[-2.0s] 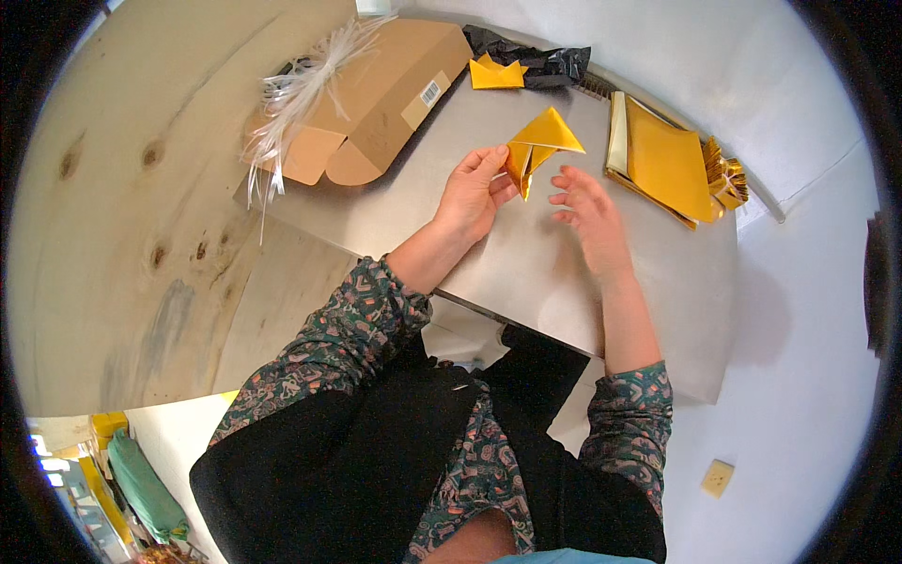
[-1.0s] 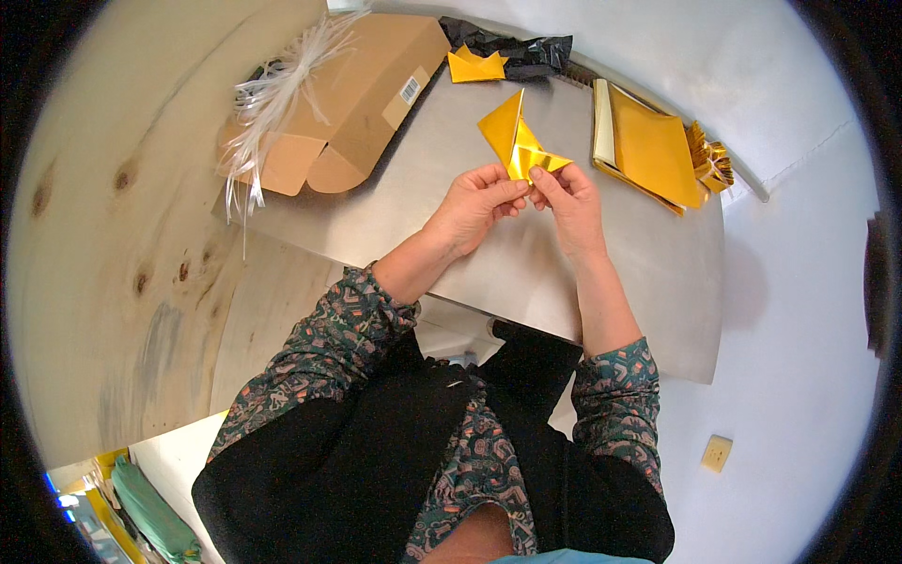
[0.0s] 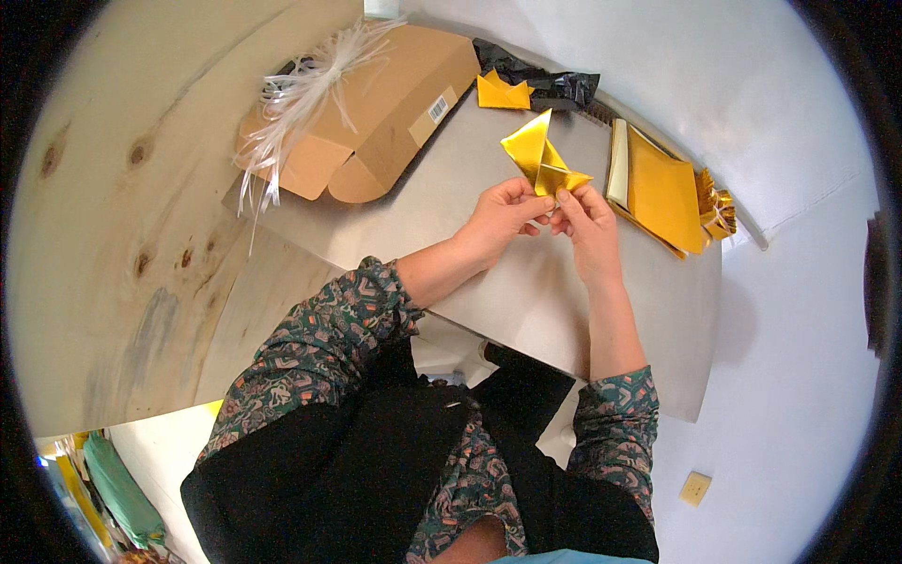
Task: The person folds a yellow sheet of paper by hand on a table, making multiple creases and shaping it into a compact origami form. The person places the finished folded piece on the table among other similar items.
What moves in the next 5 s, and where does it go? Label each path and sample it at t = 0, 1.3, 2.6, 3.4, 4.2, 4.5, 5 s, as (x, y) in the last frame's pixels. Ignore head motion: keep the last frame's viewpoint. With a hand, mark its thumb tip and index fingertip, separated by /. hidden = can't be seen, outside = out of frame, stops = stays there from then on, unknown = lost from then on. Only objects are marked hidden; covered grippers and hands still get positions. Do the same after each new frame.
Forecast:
folded gold paper origami piece: (541, 161) (513, 96) (515, 99) (509, 96) (506, 88) (509, 84) (518, 88)
left hand: (546, 198)/(543, 203) (494, 106)/(487, 102) (487, 101)/(487, 104) (482, 100)/(476, 98) (478, 104)/(464, 84) stops
right hand: (569, 187)/(559, 191) (539, 114)/(539, 115) (539, 112)/(540, 118) (526, 120)/(528, 120) (516, 115)/(519, 108) (518, 115)/(525, 107) (534, 158)/(538, 140)

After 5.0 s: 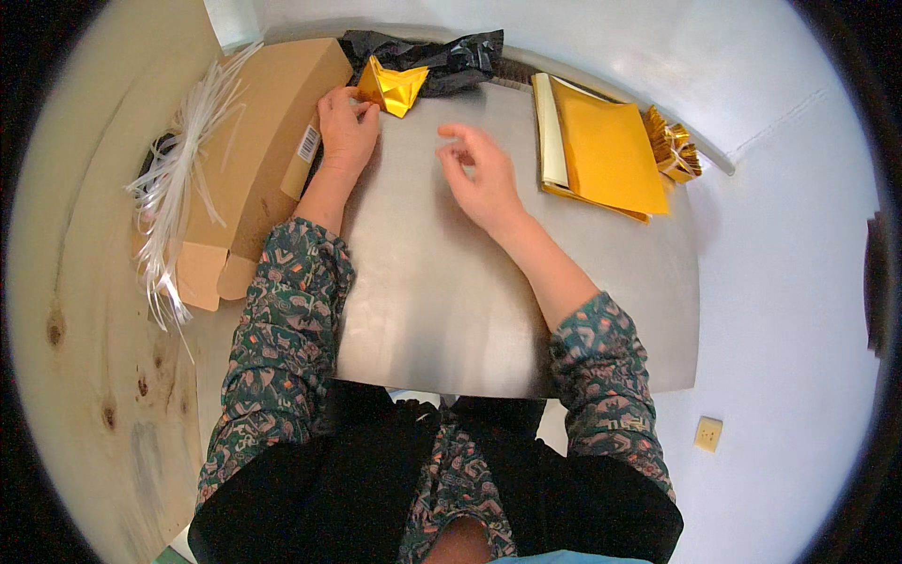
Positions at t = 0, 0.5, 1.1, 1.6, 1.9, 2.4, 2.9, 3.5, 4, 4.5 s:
folded gold paper origami piece: (392, 90) (408, 99) stops
gold foil paper sheet: (607, 148) (605, 152) (632, 130) (630, 128) (609, 146) (520, 287) (514, 316) (531, 286) (516, 274) (498, 275)
left hand: (374, 105)/(353, 88) (373, 120)/(356, 111) (393, 127)/(382, 118) (398, 136)/(392, 131) (389, 144)/(384, 137) (440, 309)/(432, 271) (441, 352)/(476, 314) (463, 268)/(454, 260) (455, 253)/(438, 229) (450, 257)/(435, 222)
right hand: (444, 158)/(444, 135) (579, 200)/(589, 177) (603, 164)/(607, 155) (612, 167)/(616, 169) (616, 186)/(622, 178) (634, 243)/(621, 248) (565, 339)/(580, 301) (616, 292)/(612, 298) (611, 291)/(623, 300) (610, 299)/(620, 299)

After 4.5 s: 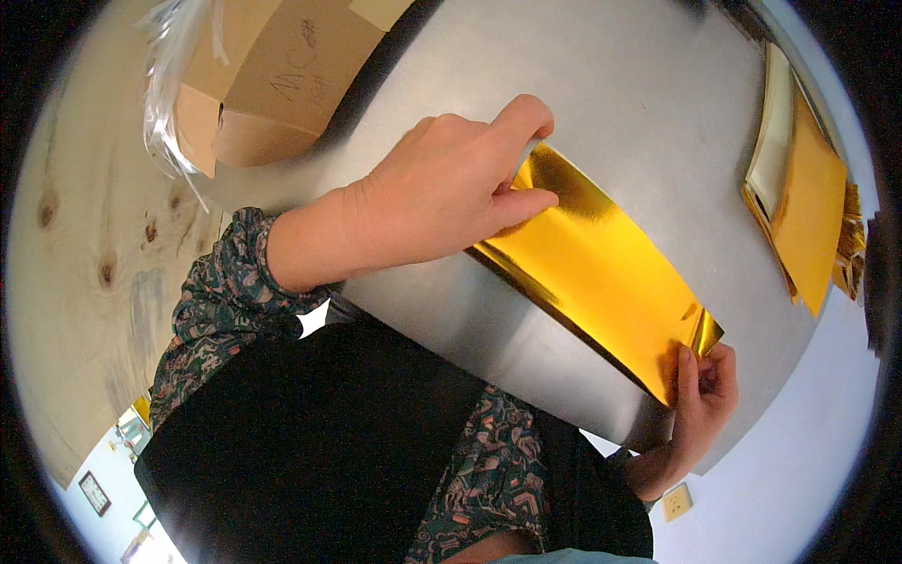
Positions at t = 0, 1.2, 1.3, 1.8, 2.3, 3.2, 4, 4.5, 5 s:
gold foil paper sheet: (599, 268) (601, 490) (575, 523) (542, 548) (538, 547) (576, 513) (591, 522) (589, 527) (577, 516)
left hand: (542, 198)/(543, 136) (594, 474)/(654, 454) (579, 539)/(611, 516) outside/(551, 558) outside/(537, 557) (326, 517)/(345, 530) (155, 331)/(182, 308) (146, 318)/(166, 283) (153, 325)/(173, 304)
right hand: (686, 348)/(696, 359) (649, 481)/(668, 476) (644, 506)/(665, 505) (616, 540)/(632, 544) (613, 538)/(625, 542) (709, 503)/(718, 493) (713, 508)/(723, 503) (710, 516)/(723, 510) (709, 500)/(718, 498)

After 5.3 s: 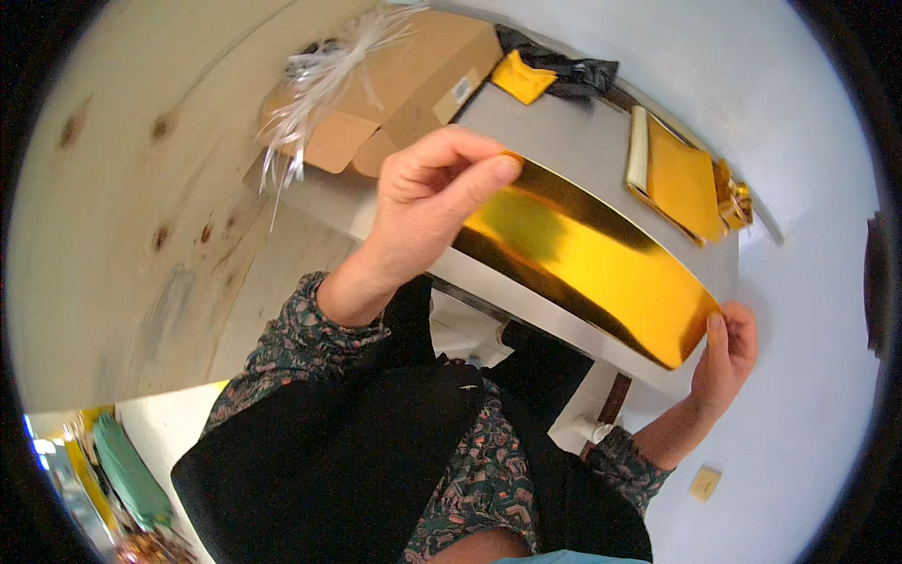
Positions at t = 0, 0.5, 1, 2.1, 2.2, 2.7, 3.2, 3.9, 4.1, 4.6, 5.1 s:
gold foil paper sheet: (595, 257) (605, 276) (605, 278) (596, 249) (586, 250) (575, 256) (572, 261) (574, 263) (580, 259) (574, 258) (569, 254)
left hand: (502, 172)/(507, 163) (533, 213)/(538, 199) (537, 218)/(537, 205) (533, 171)/(531, 179) (531, 177)/(526, 187) (524, 194)/(513, 194) (525, 204)/(531, 196) (527, 259)/(551, 219) (526, 258)/(552, 218) stops
right hand: (712, 317)/(716, 314) (721, 327)/(725, 321) (723, 328)/(726, 320) (689, 292)/(690, 287) (672, 280)/(671, 277) (644, 270)/(643, 274) (640, 277)/(645, 275) (640, 276)/(647, 272) (651, 250)/(653, 239) (511, 307)/(540, 253) (607, 289)/(613, 278)

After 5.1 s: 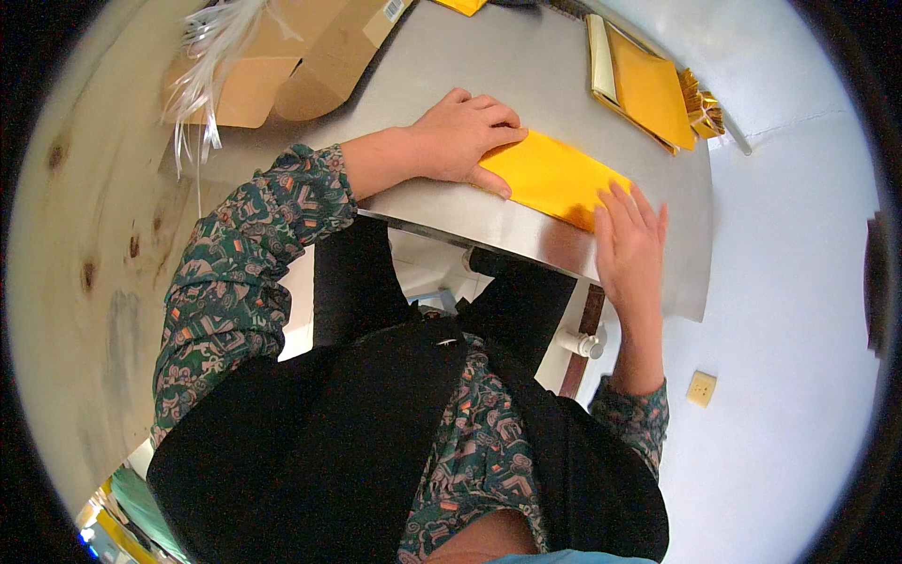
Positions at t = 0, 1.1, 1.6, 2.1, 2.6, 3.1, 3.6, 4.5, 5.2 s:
gold foil paper sheet: (547, 176) (543, 171) (554, 172) (555, 175) (539, 162) (549, 167) (556, 169) (506, 172) (492, 152)
left hand: (498, 194)/(523, 132) (487, 234)/(500, 182) (515, 173)/(527, 147) (489, 175)/(519, 133) (479, 172)/(517, 130) (477, 172)/(514, 130) (483, 172)/(518, 131) (468, 221)/(490, 153) (453, 86)/(477, 57)
right hand: (596, 211)/(598, 198) (523, 163)/(528, 128) (527, 164)/(534, 130) (498, 180)/(537, 125) (561, 210)/(606, 157) (607, 234)/(655, 197) (591, 262)/(604, 201) (551, 251)/(541, 226) (560, 169)/(565, 163)

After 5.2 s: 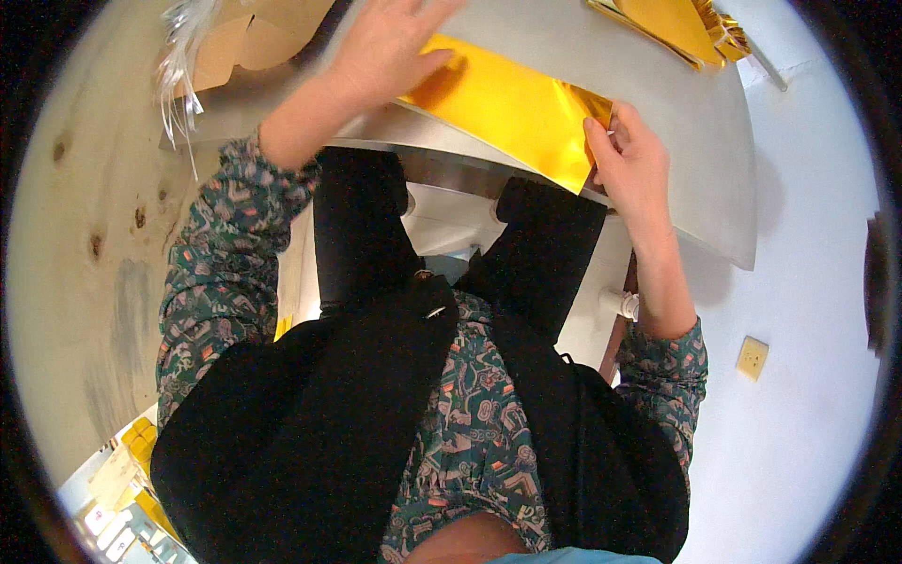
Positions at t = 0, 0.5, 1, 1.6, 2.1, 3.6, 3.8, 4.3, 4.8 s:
gold foil paper sheet: (505, 107) (490, 95) (486, 92) (487, 97) (492, 98) (487, 97) (490, 91) (487, 84) (479, 82)
left hand: (446, 34)/outside (526, 184)/(552, 163) (540, 183)/(550, 162) (398, 138)/(400, 106) (494, 197)/(521, 144) (532, 188)/(558, 126) (537, 182)/(556, 132) (535, 110)/(522, 103) (542, 126)/(527, 117)
right hand: (589, 123)/(596, 117) (607, 145)/(599, 119) (583, 164)/(576, 131) (585, 174)/(575, 138) (587, 170)/(574, 138) (566, 198)/(572, 120) (571, 205)/(580, 127) (588, 174)/(593, 110) (588, 176)/(589, 117)

